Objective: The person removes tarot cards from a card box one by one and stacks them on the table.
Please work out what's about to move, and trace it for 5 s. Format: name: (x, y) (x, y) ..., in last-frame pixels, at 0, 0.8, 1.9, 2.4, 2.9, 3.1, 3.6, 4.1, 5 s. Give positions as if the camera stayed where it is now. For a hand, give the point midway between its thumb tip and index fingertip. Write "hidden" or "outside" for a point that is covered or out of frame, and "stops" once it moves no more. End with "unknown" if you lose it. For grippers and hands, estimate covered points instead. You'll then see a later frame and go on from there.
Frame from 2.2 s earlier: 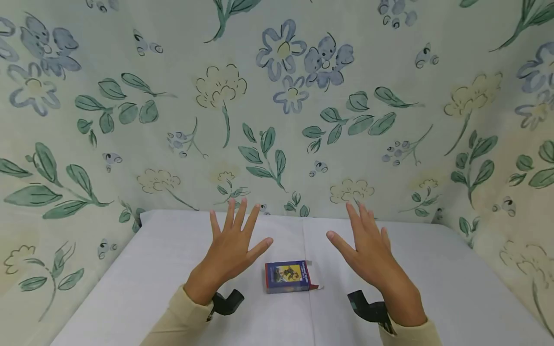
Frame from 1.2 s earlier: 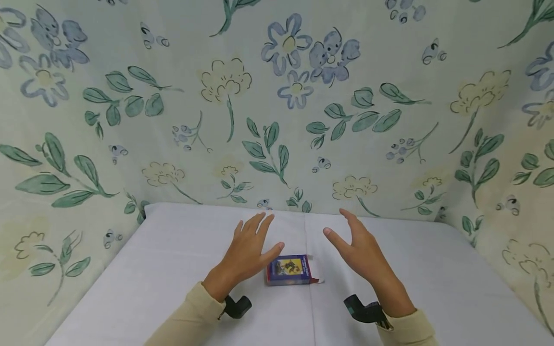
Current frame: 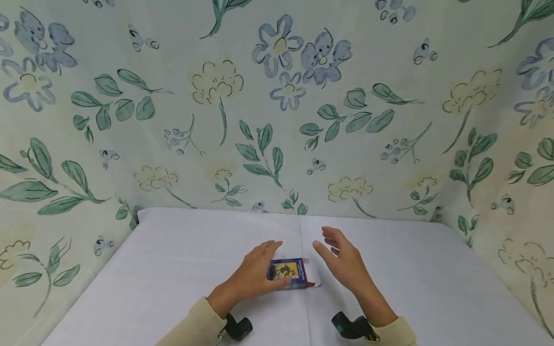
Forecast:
right hand: (324, 237) (319, 240) (316, 249) (315, 256) (312, 260) (310, 260) (309, 262) (308, 263) (312, 262)

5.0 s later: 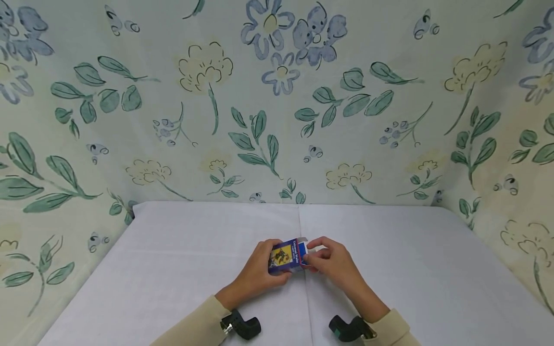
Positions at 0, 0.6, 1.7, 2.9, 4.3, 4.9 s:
tarot card with blue sky picture: (303, 250) (306, 251) (315, 249) (331, 238) (349, 244) (347, 241)
right hand: (311, 252) (317, 250) (334, 241) (358, 233) (367, 228) (366, 225)

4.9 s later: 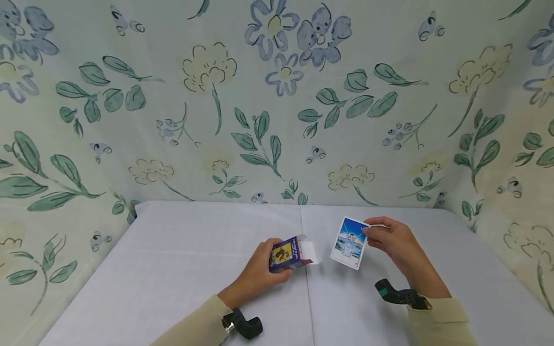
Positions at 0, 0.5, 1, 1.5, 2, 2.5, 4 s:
tarot card with blue sky picture: (350, 242) (350, 252) (350, 255) (349, 257) (350, 262) (352, 263) (348, 267)
right hand: (369, 226) (363, 232) (360, 240) (360, 244) (361, 248) (364, 251) (356, 243)

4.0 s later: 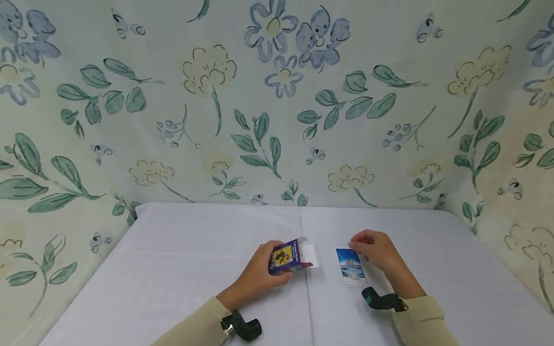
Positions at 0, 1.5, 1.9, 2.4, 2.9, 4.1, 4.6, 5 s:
right hand: (356, 245) (323, 237) (316, 244) (309, 250) (307, 250) (308, 254) (311, 252) (316, 249)

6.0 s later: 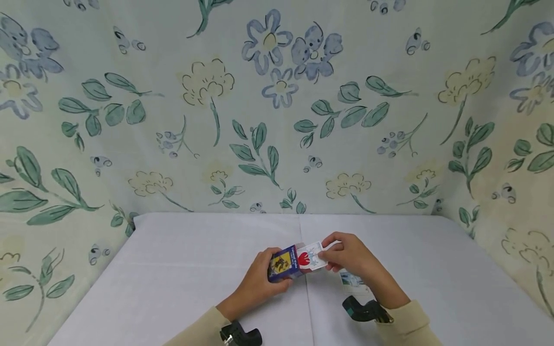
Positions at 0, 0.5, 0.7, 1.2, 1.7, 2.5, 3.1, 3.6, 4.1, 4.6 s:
white tarot card with red heart: (310, 257) (315, 253) (317, 253) (320, 250) (330, 241) (336, 237) (341, 240) (349, 249) (357, 250) (358, 250)
right hand: (325, 252) (335, 246) (337, 244) (343, 240) (353, 232) (360, 235) (362, 236) stops

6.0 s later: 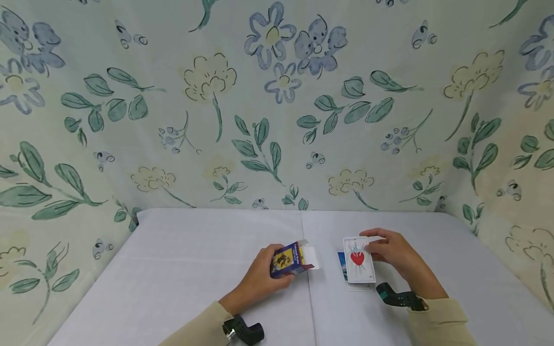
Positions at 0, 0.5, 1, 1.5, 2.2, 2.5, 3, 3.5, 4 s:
white tarot card with red heart: (358, 259) (355, 265) (354, 266) stops
right hand: (366, 242) (367, 250) (365, 253) (367, 255) stops

